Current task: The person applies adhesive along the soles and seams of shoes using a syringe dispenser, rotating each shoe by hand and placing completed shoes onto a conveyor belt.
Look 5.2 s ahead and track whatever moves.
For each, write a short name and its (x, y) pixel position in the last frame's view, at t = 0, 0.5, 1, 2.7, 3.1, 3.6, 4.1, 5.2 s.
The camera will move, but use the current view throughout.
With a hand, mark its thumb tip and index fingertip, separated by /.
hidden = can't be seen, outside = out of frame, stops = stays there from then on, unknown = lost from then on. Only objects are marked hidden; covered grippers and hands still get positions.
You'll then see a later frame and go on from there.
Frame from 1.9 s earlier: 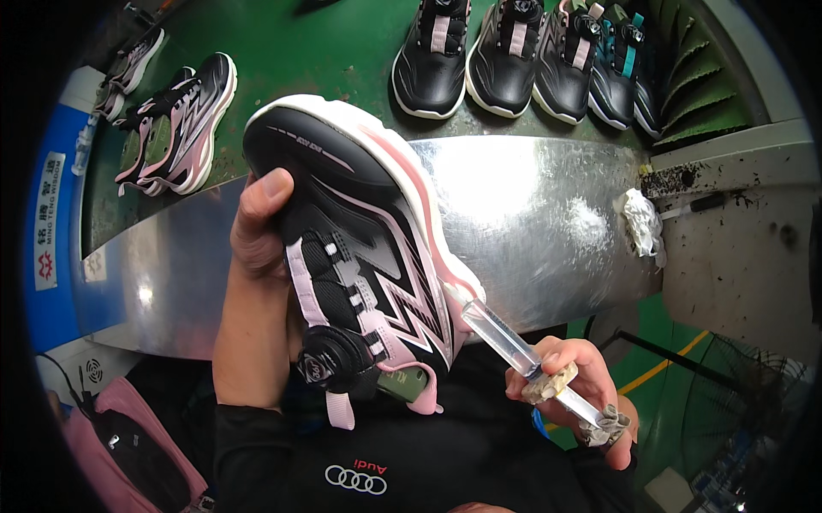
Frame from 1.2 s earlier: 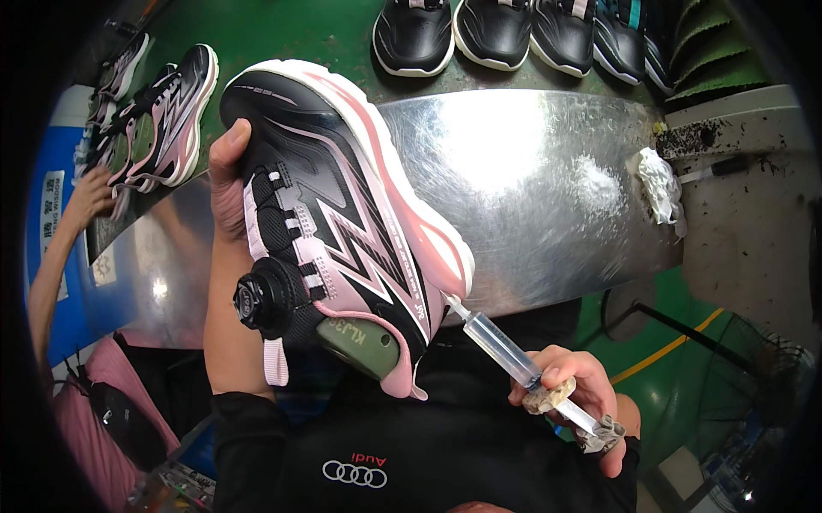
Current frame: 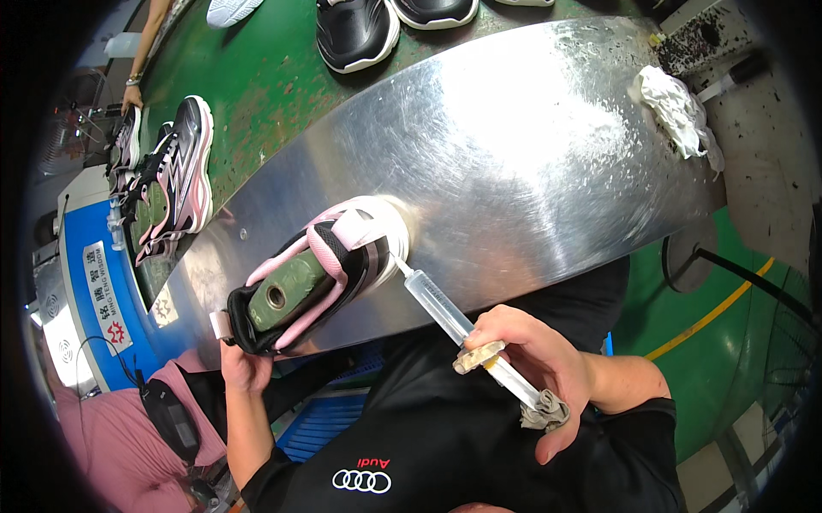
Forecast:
clear adhesive syringe: (475, 342) (472, 368) (509, 428) (572, 421) (564, 408) (621, 320) (616, 237) (504, 326)
black and pink sneaker: (315, 272) (339, 293) (343, 293) (394, 237) (381, 221) (298, 308) (295, 252) (266, 262)
left hand: (240, 333)/(241, 297) (316, 395)/(323, 340) (378, 398)/(399, 323) (502, 296)/(545, 250) (490, 286)/(547, 238) (335, 400)/(387, 330) (197, 227)/(221, 194) (197, 246)/(215, 211)
right hand: (535, 467)/(465, 338) (531, 494)/(464, 359) outside/(503, 417) (508, 499)/(546, 453) (506, 474)/(545, 435) (548, 419)/(622, 333) (574, 370)/(626, 205) (704, 399)/(503, 312)

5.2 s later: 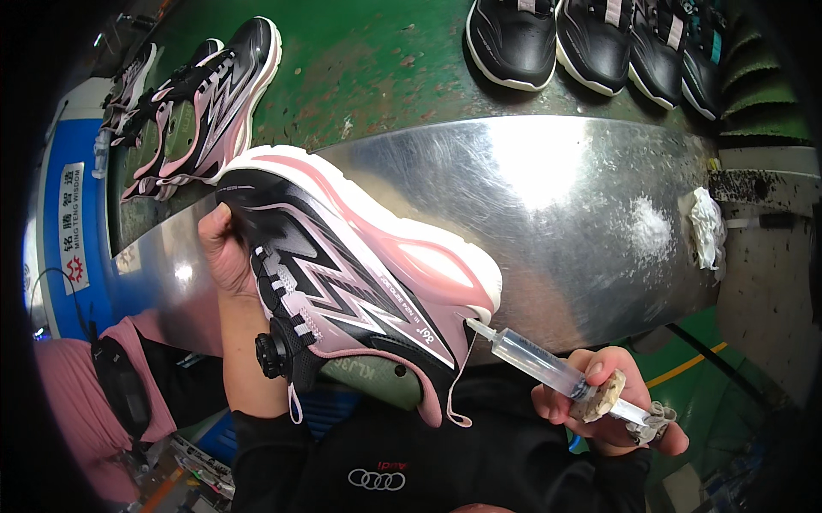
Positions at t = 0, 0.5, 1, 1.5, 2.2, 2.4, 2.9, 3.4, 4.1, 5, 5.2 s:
clear adhesive syringe: (572, 382) (567, 378) (581, 389) (671, 309) (632, 278) (628, 278) (634, 279) (627, 281) (646, 335) (611, 491) (599, 475)
black and pink sneaker: (353, 276) (354, 278) (351, 287) (352, 282) (448, 5) outside (475, 14) stops
black and pink sneaker: (229, 103) (229, 103) (229, 103) (229, 103) (229, 103) (229, 103) (242, 89) (263, 194) (351, 211) (393, 380) (383, 387)
left hand: (216, 208)/(251, 173) (214, 209)/(243, 177) (213, 215)/(244, 180) (224, 240)/(246, 198) (355, 62)/(376, 65) (390, 50)/(393, 68) (241, 148)/(210, 124) (255, 300)/(203, 217) (328, 105)/(334, 100) (378, 370)/(358, 226) (381, 384)/(360, 240)
right hand: (693, 444)/(588, 374) (683, 445)/(583, 370) (676, 466)/(608, 386) (617, 432)/(679, 284) (561, 352)/(642, 270) (557, 351)/(634, 265) (565, 346)/(642, 266) (562, 345)/(639, 268) (624, 437)/(661, 308) unknown

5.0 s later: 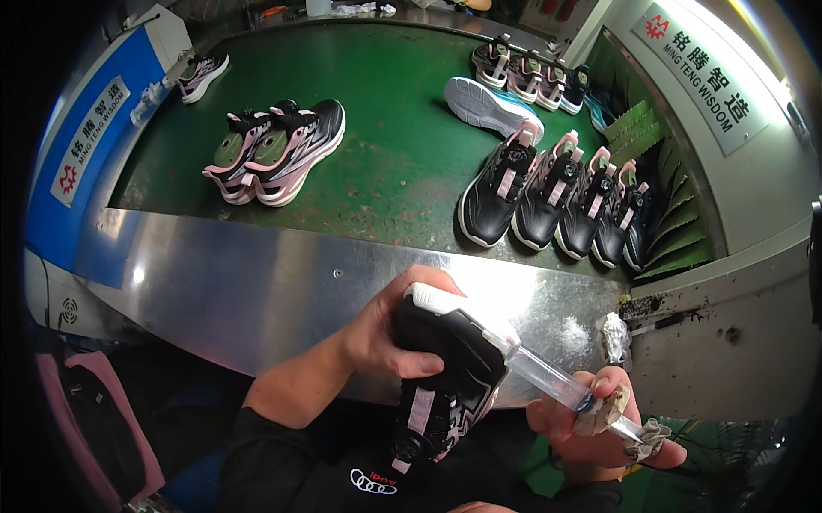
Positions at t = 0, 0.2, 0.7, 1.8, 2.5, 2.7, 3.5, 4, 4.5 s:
clear adhesive syringe: (575, 398) (566, 391) (563, 395) (529, 404) (518, 431) (517, 439) (511, 446) (502, 435) (492, 427)
black and pink sneaker: (450, 372) (448, 371) (442, 365) (436, 325) (428, 328) (426, 330) (411, 333) (370, 339) (341, 341)
left hand: (431, 374)/(450, 290) (436, 379)/(455, 295) (429, 364)/(444, 279) (397, 276)/(432, 238) (378, 243)/(414, 234) (380, 237)/(416, 232) (366, 227)/(398, 227) (306, 242)/(331, 243) (268, 278)/(288, 287)
right hand: (687, 452)/(593, 386) (686, 443)/(587, 375) (669, 461)/(584, 382) (604, 475)/(536, 395) (587, 501)/(527, 428) (586, 504)/(525, 437) (571, 509)/(520, 446) (544, 505)/(509, 433) (516, 504)/(502, 426)

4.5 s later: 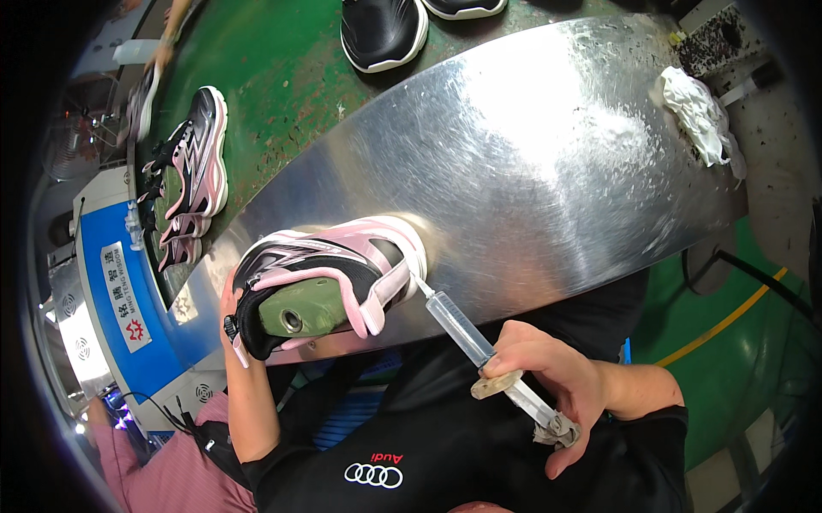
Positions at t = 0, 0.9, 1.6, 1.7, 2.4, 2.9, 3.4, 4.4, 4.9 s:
clear adhesive syringe: (489, 359) (480, 376) (506, 457) (526, 477) (601, 485) (583, 468) (562, 448) (637, 293) (572, 202)
black and pink sneaker: (327, 282) (355, 316) (358, 312) (365, 316) (408, 308) (402, 298) (378, 296) (331, 309) (289, 46)
left hand: (237, 276)/(261, 266) (330, 376)/(336, 326) (400, 406)/(428, 344) (418, 402)/(447, 357) (500, 358)/(527, 322) (510, 341)/(541, 303) (492, 350)/(532, 314) (354, 400)/(393, 335) (293, 88)/(309, 82)
right hand: (542, 475)/(489, 365) (515, 486)/(474, 384) outside/(499, 444) outside/(515, 478) outside outside/(557, 503) (499, 505)/(529, 478) (563, 387)/(640, 295) (522, 296)/(574, 189)

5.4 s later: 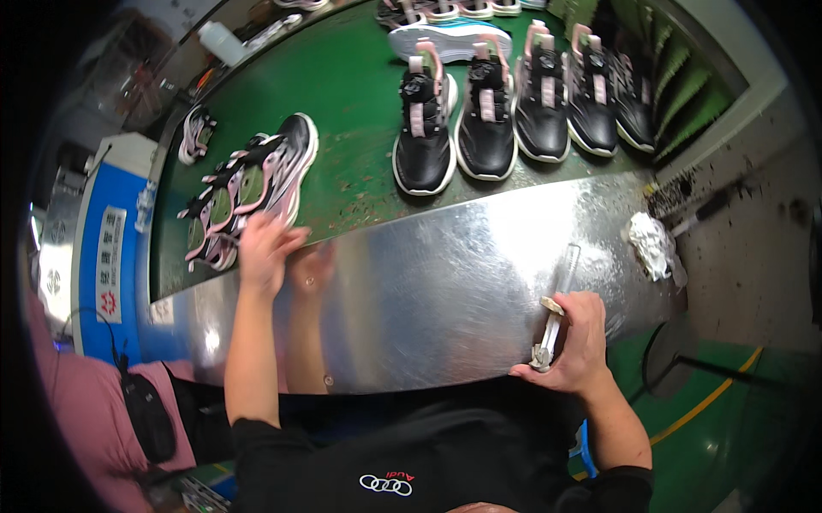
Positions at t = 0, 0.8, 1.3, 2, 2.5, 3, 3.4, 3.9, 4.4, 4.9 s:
clear adhesive syringe: (557, 305) (564, 328) (591, 335) (604, 357) (514, 407) (472, 399) (466, 390) (487, 382) (492, 374) (503, 399)
black and pink sneaker: (277, 173) (301, 249) (344, 285) (389, 308) (383, 354) (380, 364) (375, 359) (364, 339) (363, 324) (364, 312)
left hand: (278, 218)/(279, 218) (274, 304)/(245, 257) (280, 219)/(292, 214) (341, 263)/(356, 205) (360, 353)/(347, 263) (368, 374)/(349, 284) (360, 369)/(343, 276) (340, 337)/(339, 251) (317, 304)/(347, 236) (299, 262)/(343, 227)
right hand: (513, 365)/(560, 298) (525, 390)/(564, 319) (569, 388)/(583, 328) (608, 461)/(612, 342) (709, 495)/(499, 406) (685, 510)/(453, 401) (677, 511)/(451, 391) (645, 503)/(484, 377) (608, 491)/(496, 372) (595, 491)/(502, 394)

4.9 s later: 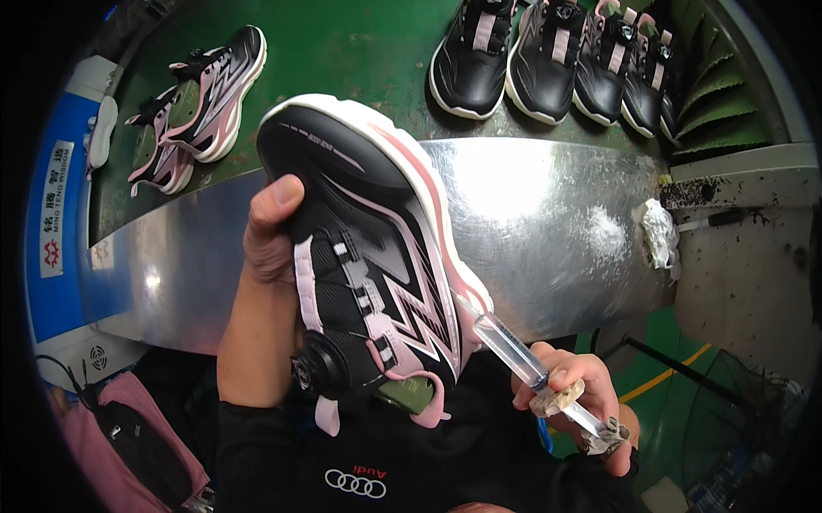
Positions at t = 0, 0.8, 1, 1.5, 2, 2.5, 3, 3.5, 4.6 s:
clear adhesive syringe: (539, 380) (536, 399) (534, 393) (518, 379) (496, 383) (501, 396) (533, 453) (589, 474) (562, 446)
black and pink sneaker: (372, 259) (373, 259) (373, 264) (314, 278) (308, 303) (354, 316) (379, 313) (435, 317) (480, 291)
left hand: (280, 179)/(345, 138) (276, 155)/(322, 141) (271, 158)/(321, 134) (203, 212)/(237, 203) (214, 339)/(226, 305) (328, 432)/(334, 360) (386, 428)/(415, 365) (477, 398)/(508, 370) (529, 354)/(552, 334)
right hand: (629, 475)/(546, 376) (613, 478)/(544, 402) (608, 474)/(542, 396) (572, 468)/(517, 376) (533, 479)/(501, 383) (538, 503)/(503, 400) outside/(535, 453) outside/(594, 486) (511, 506)/(554, 461)

